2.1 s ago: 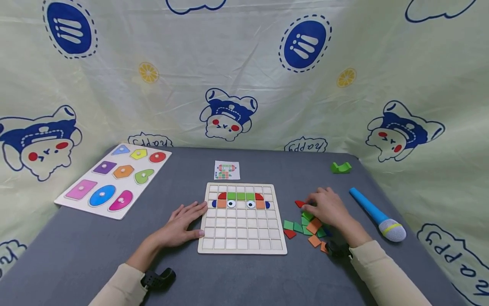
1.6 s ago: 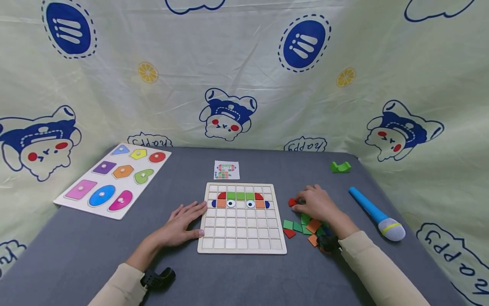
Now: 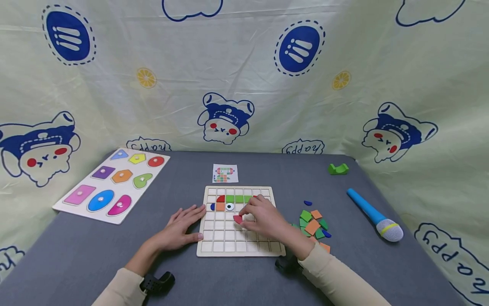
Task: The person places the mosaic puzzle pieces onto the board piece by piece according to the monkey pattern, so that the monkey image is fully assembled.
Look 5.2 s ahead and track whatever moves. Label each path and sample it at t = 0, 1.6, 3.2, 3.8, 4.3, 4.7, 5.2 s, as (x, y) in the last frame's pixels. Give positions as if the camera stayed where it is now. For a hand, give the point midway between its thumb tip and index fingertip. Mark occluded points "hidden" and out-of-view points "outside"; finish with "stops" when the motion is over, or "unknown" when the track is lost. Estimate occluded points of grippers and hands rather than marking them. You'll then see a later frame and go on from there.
red quarter-circle tile: (238, 219) (220, 214) stops
light green square tile: (306, 216) (306, 216) (306, 215) (305, 215) (281, 215) (254, 217) (231, 215)
right hand: (249, 219) (231, 214) (311, 216) (312, 216) (288, 216) (262, 217) (241, 214)

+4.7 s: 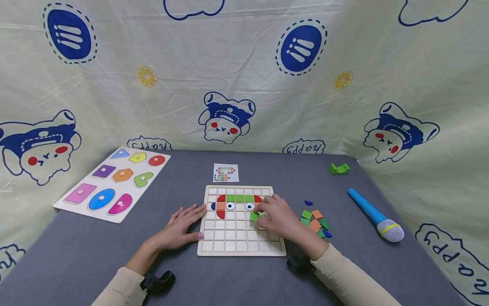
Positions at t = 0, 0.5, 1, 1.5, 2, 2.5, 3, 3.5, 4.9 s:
light green square tile: (254, 217) (232, 215) stops
right hand: (263, 216) (241, 213) (239, 212) (239, 213) (239, 213) (243, 212) (244, 213) (269, 212) (296, 220)

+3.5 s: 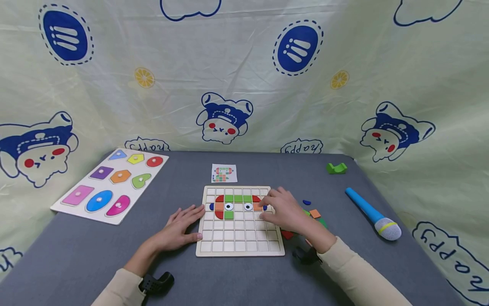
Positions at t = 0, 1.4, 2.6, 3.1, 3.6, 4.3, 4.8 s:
green square tile: hidden (287, 221) (272, 219) (254, 215) (250, 214) stops
right hand: (267, 211) (295, 220) (280, 219) (263, 214) (258, 213) (258, 214) (278, 218)

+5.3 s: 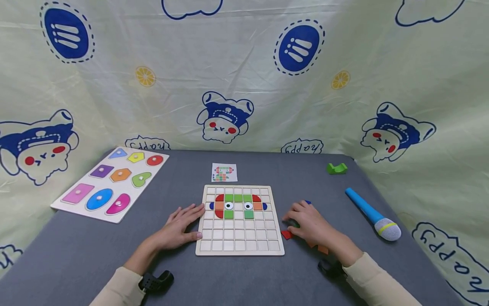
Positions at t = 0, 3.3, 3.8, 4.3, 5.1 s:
red quarter-circle tile: (287, 234) (258, 213) stops
right hand: (293, 224) (265, 213) (266, 213) (283, 208) (308, 242)

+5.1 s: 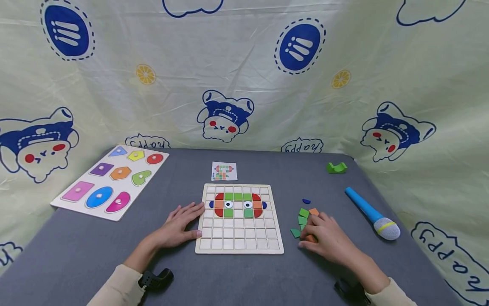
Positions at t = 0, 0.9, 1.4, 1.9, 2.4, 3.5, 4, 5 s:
green quarter-circle tile: (296, 232) (289, 228) (289, 228) (266, 225) (233, 224) (218, 222) stops
right hand: (307, 241) (301, 231) (298, 227) (276, 225) (246, 222) (229, 222) (231, 221) (291, 219)

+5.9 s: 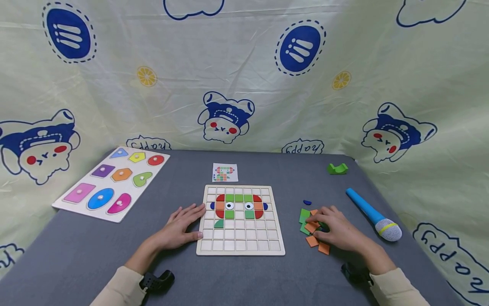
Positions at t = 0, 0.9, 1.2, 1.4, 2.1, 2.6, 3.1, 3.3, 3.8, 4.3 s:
orange square tile: (311, 227) (292, 228) (270, 229) (258, 229) (231, 224) stops
right hand: (317, 226) (300, 228) (279, 228) (268, 229) (241, 222) (239, 222) (240, 223) (242, 223) (262, 226) (296, 232)

